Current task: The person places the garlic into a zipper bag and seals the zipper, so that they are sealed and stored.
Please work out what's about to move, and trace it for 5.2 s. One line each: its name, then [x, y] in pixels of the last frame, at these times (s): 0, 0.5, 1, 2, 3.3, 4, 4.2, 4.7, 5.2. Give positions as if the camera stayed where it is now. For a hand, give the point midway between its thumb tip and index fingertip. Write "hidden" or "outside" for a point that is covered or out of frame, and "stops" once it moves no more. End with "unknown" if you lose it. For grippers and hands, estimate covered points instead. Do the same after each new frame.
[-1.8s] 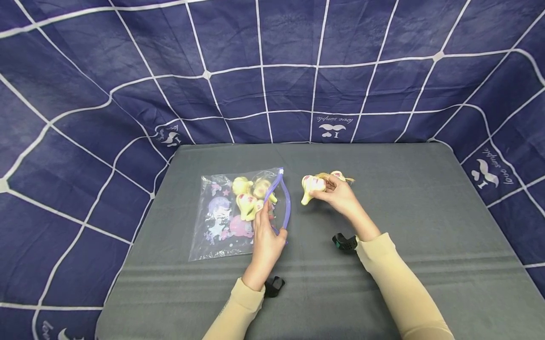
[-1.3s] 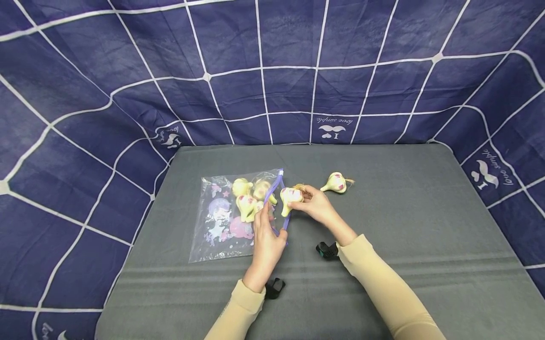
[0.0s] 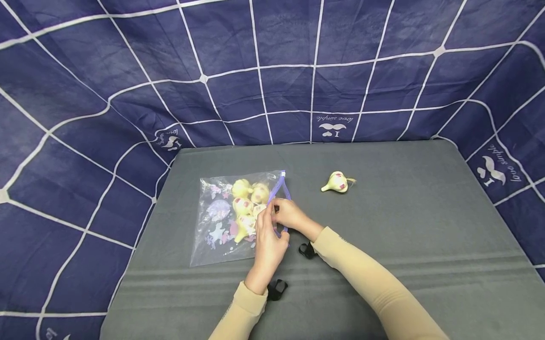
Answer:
garlic bulb: [260, 212] [249, 213] stops
garlic bulb: [337, 181] [337, 181] [337, 181] [337, 182] [322, 181] [291, 199] [286, 203] [278, 209] [270, 213]
right hand: [265, 217] [274, 206] [300, 187] [338, 172] [320, 181] [286, 200] [282, 203] [270, 211] [266, 218]

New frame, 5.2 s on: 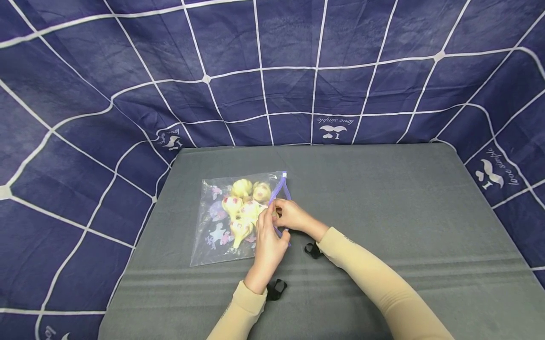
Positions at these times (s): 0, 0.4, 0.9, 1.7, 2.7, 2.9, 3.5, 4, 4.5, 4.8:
left hand: [276, 219] [276, 219] [276, 220] [285, 224] [282, 253] [290, 263] [289, 252] [291, 255] [291, 258] [292, 259]
right hand: [267, 218] [268, 220] [271, 211] [291, 182] [281, 181] stops

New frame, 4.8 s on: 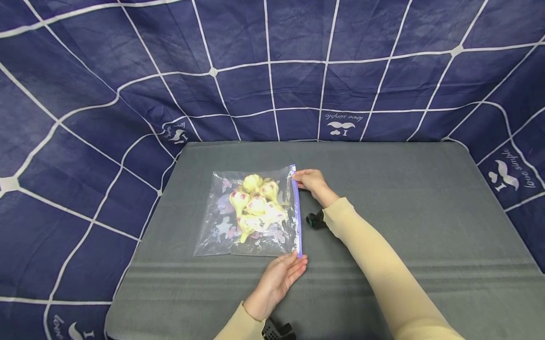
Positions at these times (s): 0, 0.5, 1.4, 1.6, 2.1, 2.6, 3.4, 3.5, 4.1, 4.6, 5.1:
left hand: [298, 258] [291, 245] [289, 164] [290, 167] [287, 168] [285, 169] [285, 172] [285, 171] [288, 171] [287, 172] [281, 167]
right hand: [291, 176] [290, 176] [290, 176] [290, 176] [290, 176] [290, 189] [289, 172] [288, 171] [289, 171] [288, 172] [288, 179]

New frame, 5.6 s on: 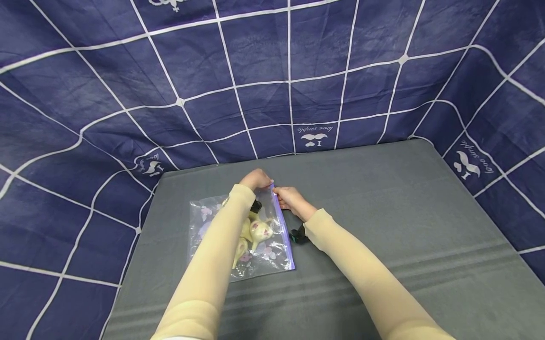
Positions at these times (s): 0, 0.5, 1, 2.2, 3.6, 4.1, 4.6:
clear zipper bag with purple seal: [243, 234] [243, 233] [244, 234] [243, 234] [241, 239] [253, 233] [281, 227]
garlic bulb: hidden hidden hidden hidden [244, 229] [254, 226] [283, 219]
garlic bulb: [261, 230] [261, 230] [261, 230] [261, 230] [261, 230] [273, 233] [302, 228]
left hand: [266, 184] [266, 184] [265, 183] [262, 179] [186, 217] [201, 244] [231, 231]
right hand: [269, 194] [272, 195] [276, 203] [286, 245] [294, 261] [308, 256] [339, 256]

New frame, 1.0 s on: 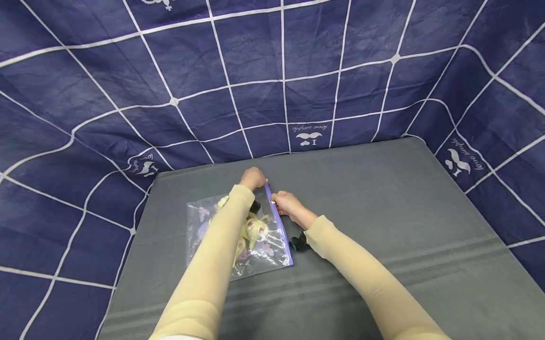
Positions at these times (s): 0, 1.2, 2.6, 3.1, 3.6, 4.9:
clear zipper bag with purple seal: [240, 233] [239, 234] [237, 238] [248, 232] [276, 225] [285, 222]
garlic bulb: hidden hidden [240, 228] [249, 225] [279, 217] [287, 213]
garlic bulb: [257, 230] [257, 230] [257, 230] [269, 231] [297, 226] [307, 222]
left hand: [261, 182] [257, 179] [181, 217] [196, 244] [226, 231] [236, 226]
right hand: [271, 202] [281, 244] [290, 259] [303, 254] [334, 253] [343, 250]

